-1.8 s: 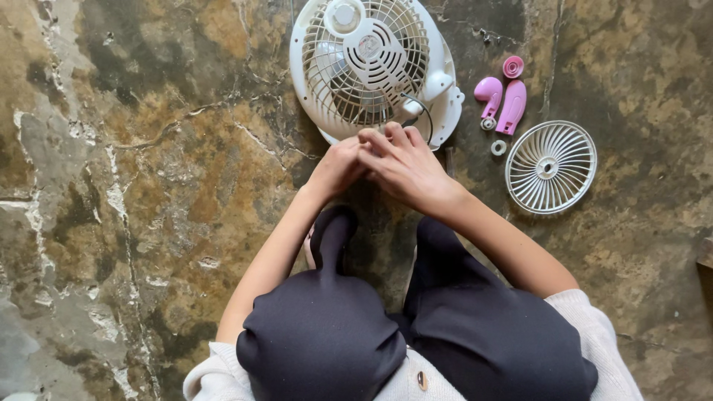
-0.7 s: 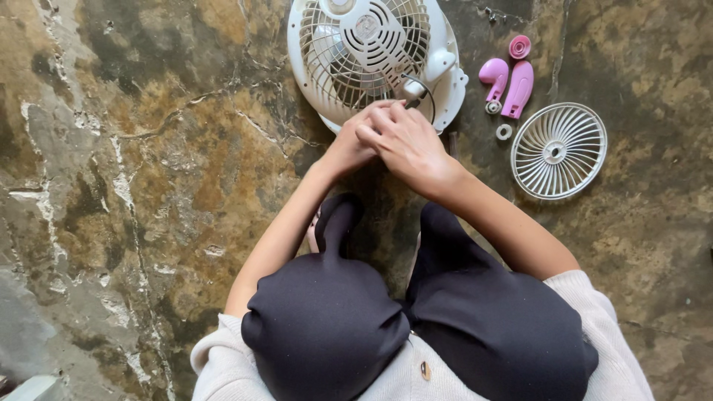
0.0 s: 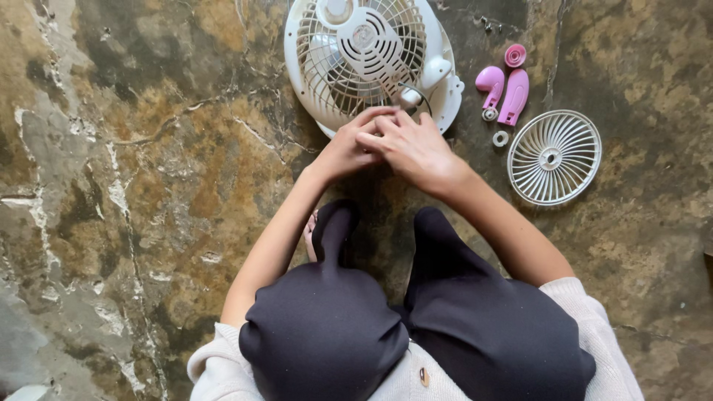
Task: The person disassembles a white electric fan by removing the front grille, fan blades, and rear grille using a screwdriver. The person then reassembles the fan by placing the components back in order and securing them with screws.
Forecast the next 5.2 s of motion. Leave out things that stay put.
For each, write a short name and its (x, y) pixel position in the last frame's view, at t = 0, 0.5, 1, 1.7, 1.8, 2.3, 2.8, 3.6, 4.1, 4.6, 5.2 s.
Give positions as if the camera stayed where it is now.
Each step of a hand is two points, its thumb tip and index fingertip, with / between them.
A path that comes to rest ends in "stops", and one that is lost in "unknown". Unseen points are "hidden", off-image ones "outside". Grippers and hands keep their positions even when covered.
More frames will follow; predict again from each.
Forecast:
screwdriver with dark handle and red collar: hidden hidden (371, 131) hidden hidden hidden hidden hidden hidden (379, 122) (383, 120)
left hand: (382, 150)/(390, 127) (382, 134)/(375, 118) (374, 126)/(367, 118) (384, 135)/(378, 114) (391, 126)/(382, 110) (388, 127)/(388, 113) (386, 139)/(391, 119) (378, 130)/(379, 118) (384, 129)/(381, 107) (384, 143)/(389, 114) (359, 131)/(371, 105)
right hand: (385, 148)/(368, 134) (367, 130)/(381, 120) (363, 143)/(388, 121) (378, 144)/(381, 123) (378, 132)/(396, 117) (368, 144)/(378, 119) (390, 127)/(380, 108) (365, 145)/(377, 122) (371, 128)/(383, 114) (383, 137)/(374, 124) (383, 141)/(370, 117)

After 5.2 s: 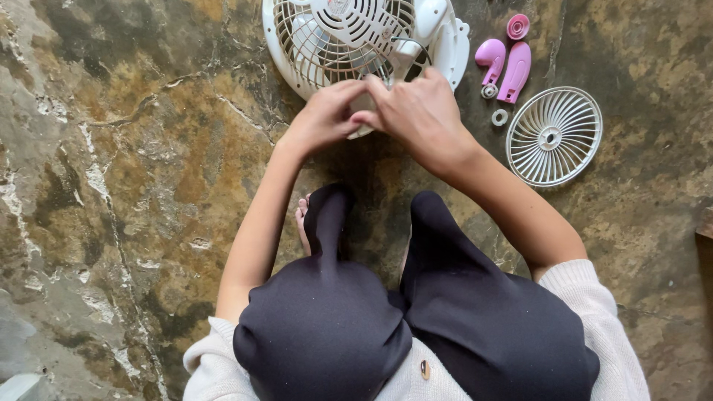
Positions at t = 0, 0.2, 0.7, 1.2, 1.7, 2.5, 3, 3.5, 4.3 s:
white fan rear grille with motor and blades: (341, 29) (345, 36) (346, 39) (340, 44) (401, 55) (470, 68) (539, 123) (529, 116) (475, 120)
screwdriver with dark handle and red collar: (382, 104) (384, 103) (386, 115) (409, 102) (415, 116) (473, 163) hidden hidden (502, 198)
left hand: (355, 114)/(368, 85) (279, 59)/(278, 49) (268, 39)/(279, 50) (267, 32)/(272, 34) (364, 36)/(356, 13) (433, 75)/(419, 64) (471, 203)/(469, 215) (468, 200)/(465, 208) (441, 185)/(441, 191)
right hand: (382, 127)/(369, 101) (384, 124)/(367, 106) (390, 113)/(381, 90) (415, 103)/(440, 99) (426, 125)/(431, 131) (473, 176)/(486, 162) (391, 110)/(386, 107) (384, 126)/(378, 125) (379, 81)/(374, 76)

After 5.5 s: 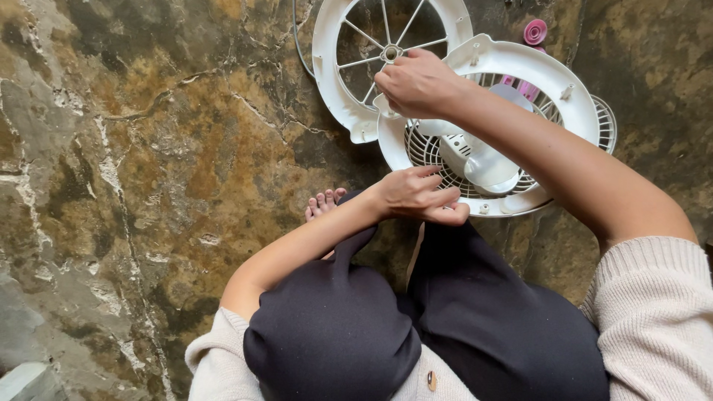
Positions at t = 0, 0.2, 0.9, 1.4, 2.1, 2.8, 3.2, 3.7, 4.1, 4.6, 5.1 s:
white fan rear grille with motor and blades: (488, 134) (485, 136) (485, 134) (487, 135) (488, 138) (491, 135) (491, 135) (491, 135) (490, 134) (490, 98) (376, 49)
screwdriver with dark handle and red collar: (525, 219) (525, 219) (525, 219) (525, 219) (525, 219) (525, 219) (525, 219) (525, 219) (525, 219) (525, 219) (499, 177)
left hand: (454, 198)/(456, 205) (455, 199)/(455, 205) (455, 198)/(456, 204) (454, 198)/(456, 205) (459, 201)/(459, 206) (459, 202)/(460, 207) (459, 200)/(461, 206) (459, 199)/(461, 206) (459, 199)/(462, 205) (456, 155)/(454, 152) (293, 31)/(289, 33)
right hand: (387, 97)/(389, 88) (378, 96)/(392, 94) (384, 100)/(396, 95) (388, 95)/(390, 92) (397, 92)/(395, 95) (395, 97)/(397, 91) (384, 100)/(394, 88) (395, 95)/(399, 92) (381, 104)/(394, 94) (594, 31)/(587, 54) (492, 191)/(513, 174)

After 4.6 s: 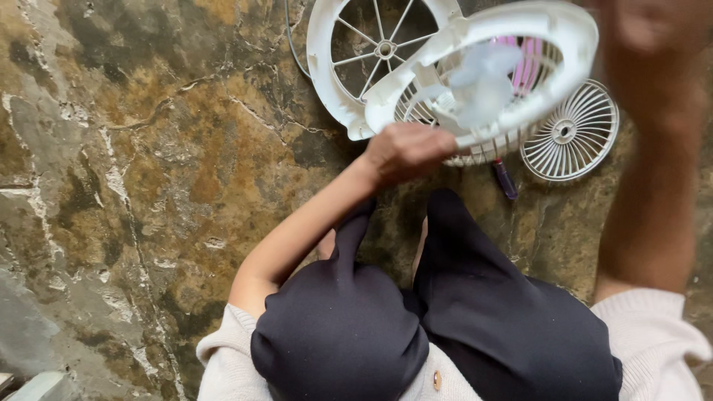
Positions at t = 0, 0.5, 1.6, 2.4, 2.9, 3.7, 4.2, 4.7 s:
white fan rear grille with motor and blades: (485, 85) (366, 43) (348, 42) (350, 46) (387, 72) (389, 62) (399, 55) (405, 50)
screwdriver with dark handle and red collar: (502, 176) (497, 166) (498, 171) (404, 136) (412, 144) (402, 141) (407, 134) (403, 132)
left hand: (454, 144)/(451, 141) (282, 30)/(280, 33) (266, 5)/(273, 8) (275, 5)/(275, 13) (329, 53)/(318, 56) (332, 66)/(320, 68) (338, 62)/(324, 66) (342, 62)/(327, 63)
right hand: (582, 7)/(578, 31) (497, 182)/(518, 164) (490, 190)/(507, 184) (415, 152)/(430, 145) (423, 164)/(425, 145) (415, 157)/(422, 143) (412, 164)/(423, 128) (399, 154)/(412, 136)

